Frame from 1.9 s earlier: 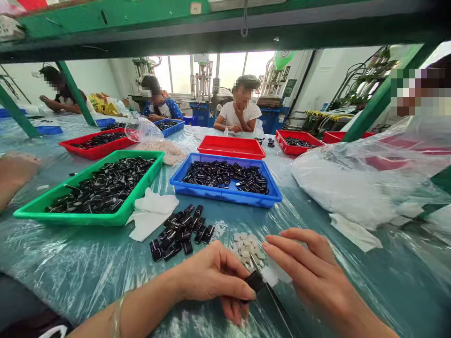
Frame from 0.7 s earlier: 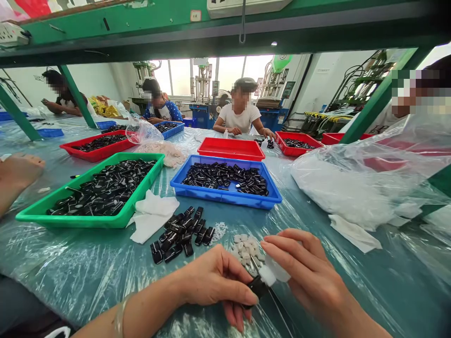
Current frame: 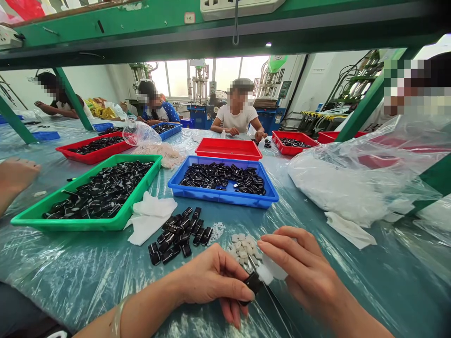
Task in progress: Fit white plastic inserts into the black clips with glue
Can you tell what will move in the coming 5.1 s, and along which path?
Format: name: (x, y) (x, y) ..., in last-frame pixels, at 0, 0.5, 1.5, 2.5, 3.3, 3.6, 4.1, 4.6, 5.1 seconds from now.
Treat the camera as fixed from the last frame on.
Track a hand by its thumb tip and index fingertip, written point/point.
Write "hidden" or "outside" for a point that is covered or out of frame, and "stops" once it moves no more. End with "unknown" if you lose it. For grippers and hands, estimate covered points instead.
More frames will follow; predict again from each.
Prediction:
black plastic clip: (253, 284) (246, 265) (227, 232) (235, 256) (247, 272) (246, 269) (243, 272) (219, 226) (219, 231)
translucent glue squeeze bottle: (273, 269) (275, 242) (281, 233) stops
small white plastic insert: hidden hidden hidden hidden (252, 261) (250, 260) (247, 264) (221, 219) (224, 226)
left hand: (260, 295)/(249, 306) (256, 284)/(254, 285) (239, 243)/(237, 242) (235, 264)/(248, 249) (252, 289)/(254, 289) (251, 287)/(253, 287) (248, 288)/(246, 293) (230, 235)/(227, 237) (225, 239)/(222, 241)
right hand: (286, 253)/(259, 248) (274, 241)/(265, 226) (271, 247)/(267, 247) (254, 268)/(250, 284) (257, 263)/(254, 267) (254, 266)/(243, 263) (250, 269)/(240, 275) (251, 266)/(241, 239) (247, 266)/(236, 252)

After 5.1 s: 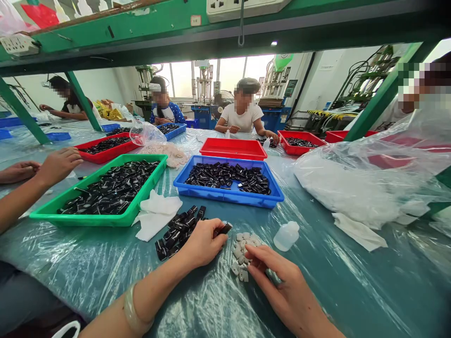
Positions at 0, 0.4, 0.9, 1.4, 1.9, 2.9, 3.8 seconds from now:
black plastic clip: (224, 229) (222, 226) (226, 231) (235, 231) (242, 241) (249, 263) (248, 262)
small white plastic insert: (229, 224) (227, 222) (231, 227) (237, 223) (245, 234) (257, 257) (254, 256)
left hand: (230, 237)/(227, 239) (228, 233)/(225, 236) (230, 237)/(228, 242) (247, 237)/(241, 242) (257, 250)/(250, 252) (255, 277)/(254, 278) (256, 273)/(255, 282)
right hand: (253, 264)/(241, 250) (254, 263)/(242, 251) (253, 265)/(241, 251) (249, 260)/(240, 248) (249, 259)/(242, 258) (267, 260)/(258, 263) (259, 264)/(249, 250)

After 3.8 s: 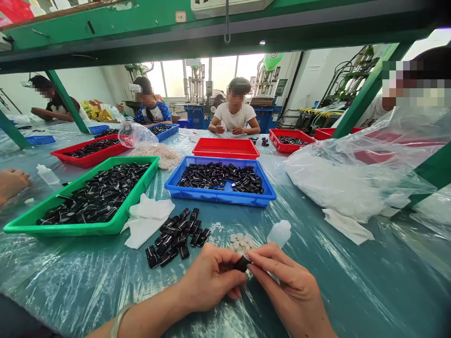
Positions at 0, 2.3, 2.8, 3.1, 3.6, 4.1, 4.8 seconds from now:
left hand: (248, 276)/(248, 286) (137, 179)/(138, 177) (195, 224)/(195, 228) (199, 224)/(196, 222) (195, 217)/(197, 219) (243, 241)/(251, 248) (245, 252)/(252, 248)

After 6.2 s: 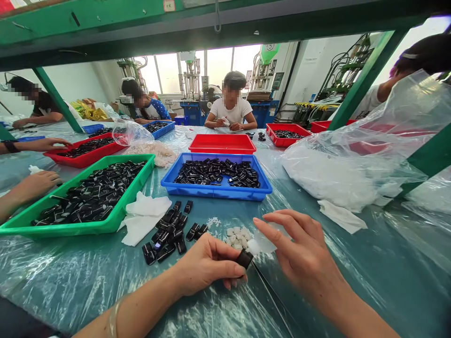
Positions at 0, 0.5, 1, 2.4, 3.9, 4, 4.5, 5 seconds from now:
translucent glue squeeze bottle: (263, 243) (263, 246) (265, 248) (264, 249) (264, 248) (265, 248) (265, 249) (276, 224)
black plastic clip: (244, 260) (244, 261) (244, 263) (247, 269) (247, 267) (247, 268) (248, 266) (231, 236)
left hand: (250, 273)/(252, 276) (250, 272)/(251, 280) (248, 274)/(250, 280) (254, 281)/(253, 288) (254, 278)/(254, 286) (255, 279)/(254, 287) (253, 279)/(255, 284) (241, 247)/(242, 244)
right hand: (285, 233)/(256, 223) (281, 231)/(257, 229) (281, 231)/(258, 233) (280, 232)/(256, 232) (278, 232)/(256, 232) (279, 231)/(257, 232) (281, 231)/(258, 234) (276, 224)/(267, 208)

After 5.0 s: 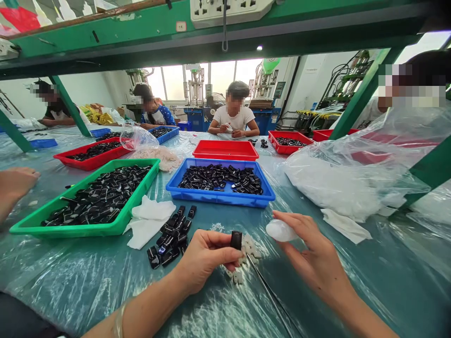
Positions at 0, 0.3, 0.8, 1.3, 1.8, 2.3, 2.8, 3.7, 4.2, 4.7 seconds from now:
black plastic clip: (236, 241) (228, 230) (228, 232) (234, 245) (237, 256) (237, 249) (237, 251) (240, 265) (241, 256) (243, 259)
left hand: (246, 253)/(247, 250) (239, 240)/(239, 239) (239, 241)/(237, 239) (245, 255)/(244, 247) (246, 265)/(249, 256) (246, 261)/(246, 256) (244, 263)/(245, 256) (244, 272)/(252, 264) (253, 271)/(254, 264) (255, 273)/(255, 268)
right hand: (280, 231)/(271, 214) (271, 234)/(268, 216) (269, 234)/(268, 223) (268, 236)/(266, 222) (269, 232)/(270, 224) (269, 235)/(270, 221) (275, 238)/(272, 240) (261, 251)/(257, 260) (261, 250)/(262, 260) (256, 249)/(253, 255)

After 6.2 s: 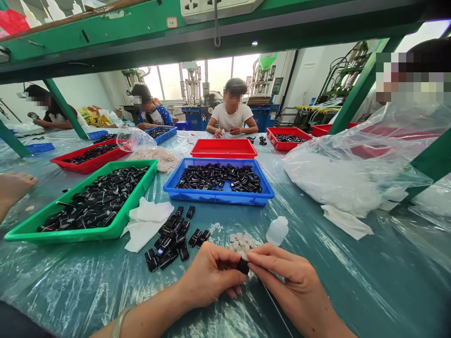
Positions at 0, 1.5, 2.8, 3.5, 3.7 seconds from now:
black plastic clip: (242, 267) (226, 239) (213, 225) (225, 240) (231, 247)
small white plastic insert: (245, 256) (233, 239) (214, 219) (226, 231) (239, 246)
left hand: (249, 278)/(251, 279) (234, 247)/(236, 248) (219, 230)/(224, 229) (233, 247)/(237, 247) (241, 256)/(244, 255)
right hand: (252, 262)/(239, 261) (247, 247)/(236, 236) unknown

